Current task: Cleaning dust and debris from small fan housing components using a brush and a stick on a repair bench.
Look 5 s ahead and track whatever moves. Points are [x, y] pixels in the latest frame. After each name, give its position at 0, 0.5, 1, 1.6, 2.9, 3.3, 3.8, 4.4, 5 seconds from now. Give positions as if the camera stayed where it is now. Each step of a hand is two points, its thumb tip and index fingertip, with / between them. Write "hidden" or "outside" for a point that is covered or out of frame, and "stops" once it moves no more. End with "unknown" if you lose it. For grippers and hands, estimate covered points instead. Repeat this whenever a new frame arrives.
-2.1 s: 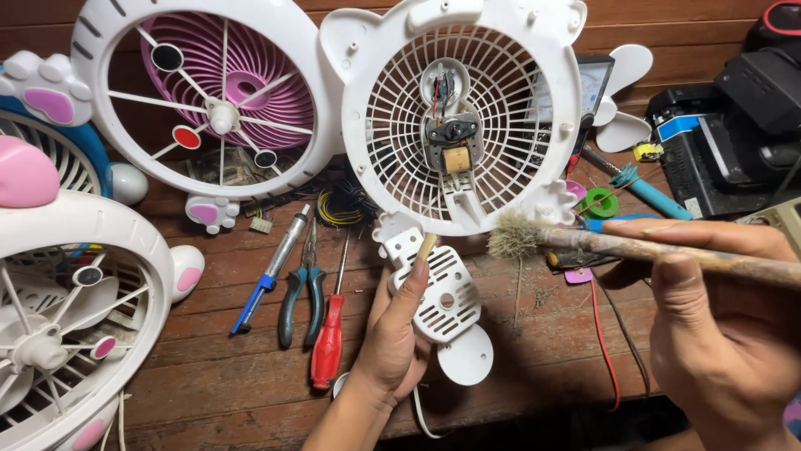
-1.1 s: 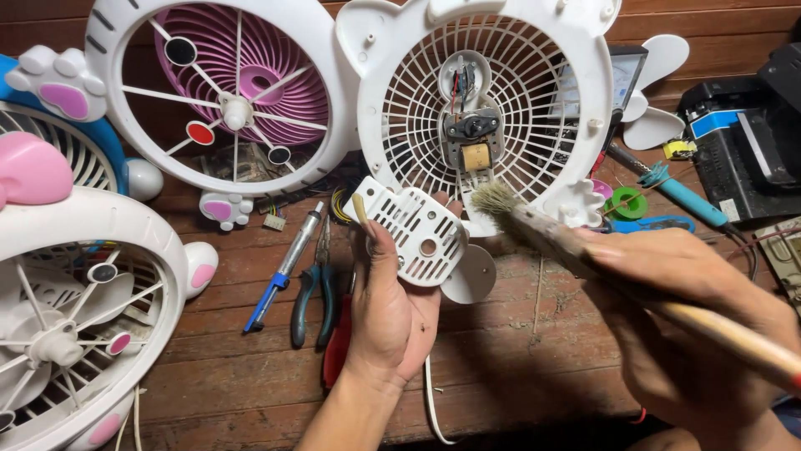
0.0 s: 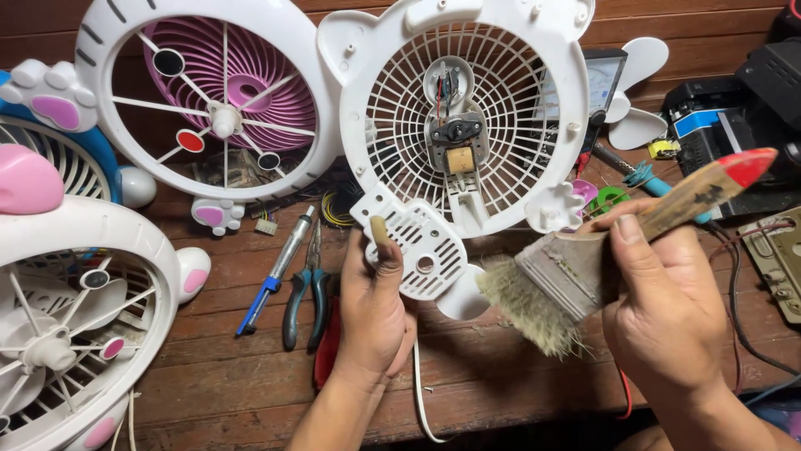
white slotted motor cover: [423, 253] [395, 239] [411, 249] [408, 252] [405, 284] [405, 273] [426, 284] [475, 342] [475, 346]
wooden paintbrush with red tip: [613, 244] [594, 320] [583, 345] [611, 293] [494, 363] [615, 278] [594, 256] [561, 332] [591, 333]
left hand: [392, 245]/[388, 219] [342, 224]/[343, 190] [364, 221]/[376, 199] [360, 228]/[368, 199] [398, 256]/[402, 222] [376, 253]/[408, 215] [368, 242]/[437, 226] [448, 276]/[523, 300] [441, 278]/[519, 312]
right hand: [627, 225]/[610, 222] [574, 336]/[565, 304] [560, 367]/[540, 352] [583, 295]/[582, 279] [460, 364]/[460, 346] [624, 288]/[583, 237] [584, 255]/[581, 225] [541, 362]/[532, 321] [563, 361]/[554, 324]

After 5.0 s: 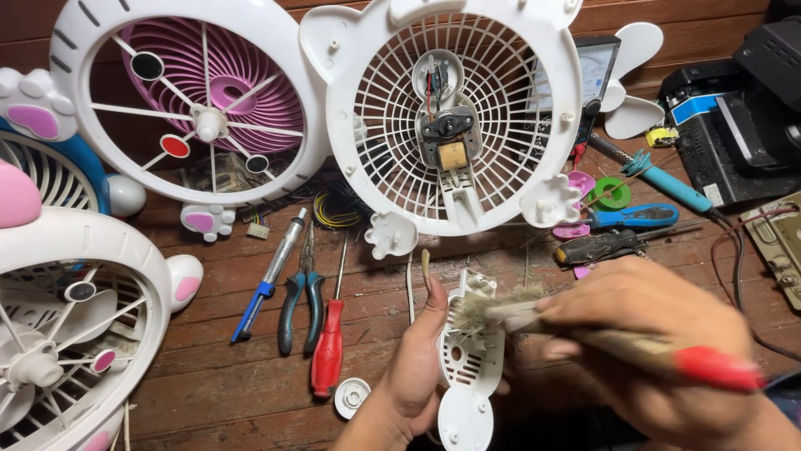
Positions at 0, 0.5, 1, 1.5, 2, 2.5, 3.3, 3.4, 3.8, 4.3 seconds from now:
white slotted motor cover: [472, 347] [462, 318] [465, 333] [459, 339] [463, 346] [450, 343] [457, 330] [449, 322] [450, 320] [449, 309]
wooden paintbrush with red tip: [586, 331] [653, 254] [626, 292] [614, 297] [587, 290] [589, 255] [515, 349] [537, 337] [524, 340] [548, 309]
left hand: [435, 278]/[516, 310] [499, 326]/[456, 260] [441, 291]/[440, 258] [423, 285]/[472, 272] [426, 292]/[464, 283] [413, 289]/[462, 276] [424, 289]/[447, 258] [410, 279]/[438, 248] [413, 279]/[439, 246] [414, 277]/[430, 240]
right hand: [558, 361]/[548, 322] [657, 255]/[680, 233] [604, 304]/[608, 274] [586, 312]/[592, 282] [543, 299]/[552, 280] [562, 257]/[573, 248] [521, 377]/[483, 320] [532, 371]/[512, 317] [508, 360]/[492, 308] [518, 318]/[519, 291]

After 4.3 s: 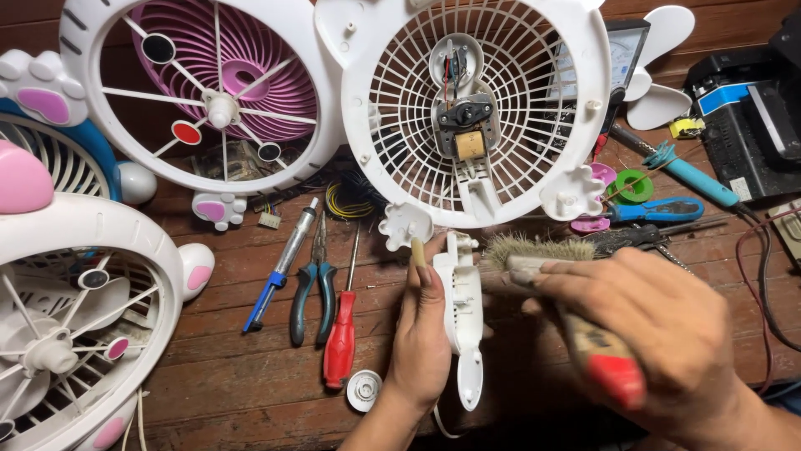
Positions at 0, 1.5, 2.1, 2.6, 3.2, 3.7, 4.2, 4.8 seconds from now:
white slotted motor cover: [462, 304] [458, 315] [464, 314] [458, 310] [478, 322] [478, 320] [477, 314] [438, 292]
wooden paintbrush with red tip: [569, 307] [560, 329] [523, 336] [517, 334] [552, 300] [551, 299] [563, 293] [617, 275]
left hand: [427, 271]/[443, 234] [405, 271]/[465, 261] [421, 276]/[453, 255] [420, 276]/[436, 248] [458, 310]/[477, 265] [459, 315]/[475, 263] [453, 307]/[474, 264] [388, 279]/[409, 234]
right hand: [537, 315]/[538, 288] [523, 341]/[528, 315] [521, 373]/[491, 320] [519, 373]/[482, 317] [523, 308]/[534, 298] [524, 305]/[532, 292] [536, 302]/[556, 309] [577, 271]/[621, 280]

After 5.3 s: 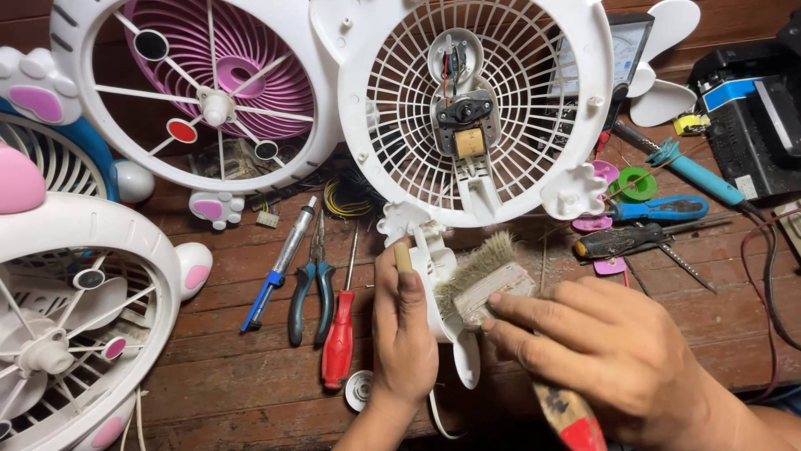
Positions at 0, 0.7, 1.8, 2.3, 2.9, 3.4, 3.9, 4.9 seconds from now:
white slotted motor cover: [438, 288] [435, 292] [433, 306] [437, 291] [439, 287] [484, 295] [481, 290] [424, 282]
wooden paintbrush with red tip: [519, 336] [589, 343] [581, 317] [571, 331] [544, 334] [602, 283] [594, 297] [574, 337]
left hand: [405, 276]/[411, 235] [381, 272]/[389, 234] [368, 272]/[415, 238] [386, 282]/[407, 236] [435, 319]/[428, 236] [545, 356]/[477, 238] [515, 342]/[486, 244] [359, 252]/[411, 214]
right hand: [541, 380]/[487, 329] [541, 362]/[536, 331] [549, 301]/[547, 303] [563, 354]/[557, 313] [559, 367]/[520, 312] [593, 302]/[573, 275] [572, 311]/[561, 283] [505, 338]/[524, 302]

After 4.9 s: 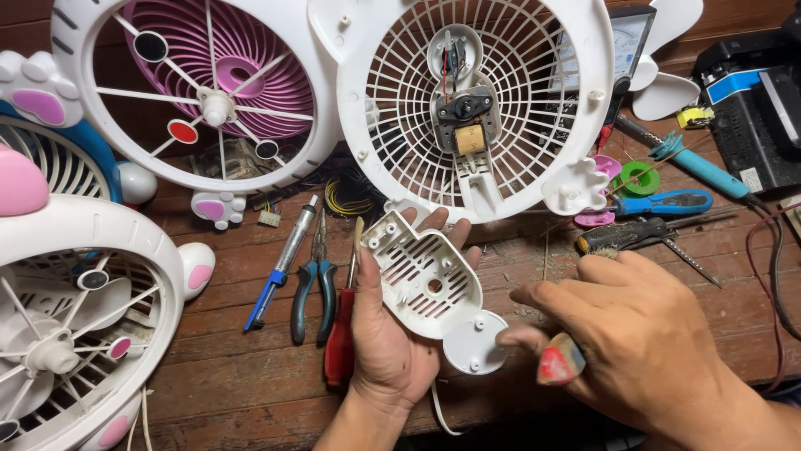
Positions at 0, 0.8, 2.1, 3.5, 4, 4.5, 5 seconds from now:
white slotted motor cover: [425, 281] [494, 321] [453, 285] [439, 278] [449, 281] [429, 277] [422, 275]
wooden paintbrush with red tip: [576, 336] [656, 293] [626, 282] [625, 313] [554, 336] [534, 342] [517, 345]
left hand: [361, 251]/[412, 213] [399, 263]/[501, 269] [419, 258]/[413, 221] [426, 314]/[406, 225] [448, 329]/[432, 236] [411, 317]/[399, 233] [406, 322]/[394, 249]
right hand: [507, 337]/[525, 301] [579, 282]/[584, 271] [613, 298]/[599, 262] [592, 324]/[582, 279] [561, 364]/[520, 312] [548, 372]/[505, 325] [535, 395]/[489, 337]

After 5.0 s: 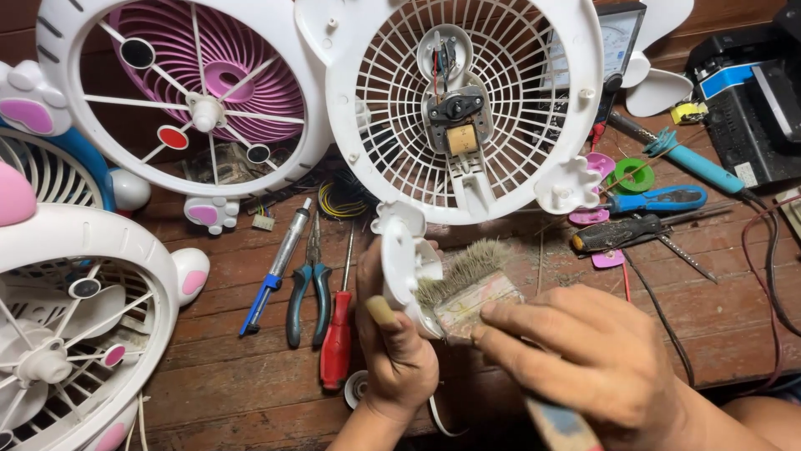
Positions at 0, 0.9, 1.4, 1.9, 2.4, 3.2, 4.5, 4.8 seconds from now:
white slotted motor cover: [413, 276] [399, 273] [397, 275] [367, 266] [373, 266] [371, 267] [364, 265] [368, 261]
wooden paintbrush with red tip: [507, 345] [580, 316] [580, 322] [578, 333] [582, 329] [575, 341] [594, 287] [609, 298]
left hand: [396, 323]/[386, 250] [374, 312]/[367, 243] [369, 320]/[383, 231] [286, 279]/[357, 224] [293, 269]/[372, 230] [293, 272]/[376, 229] [280, 277]/[353, 218] [286, 271]/[357, 206]
right hand: [525, 395]/[479, 337] [554, 323]/[553, 292] [545, 330]/[541, 300] [564, 358]/[548, 332] [584, 348]/[553, 323] [539, 362]/[532, 334] [588, 295]/[570, 274] [625, 320]/[588, 292]

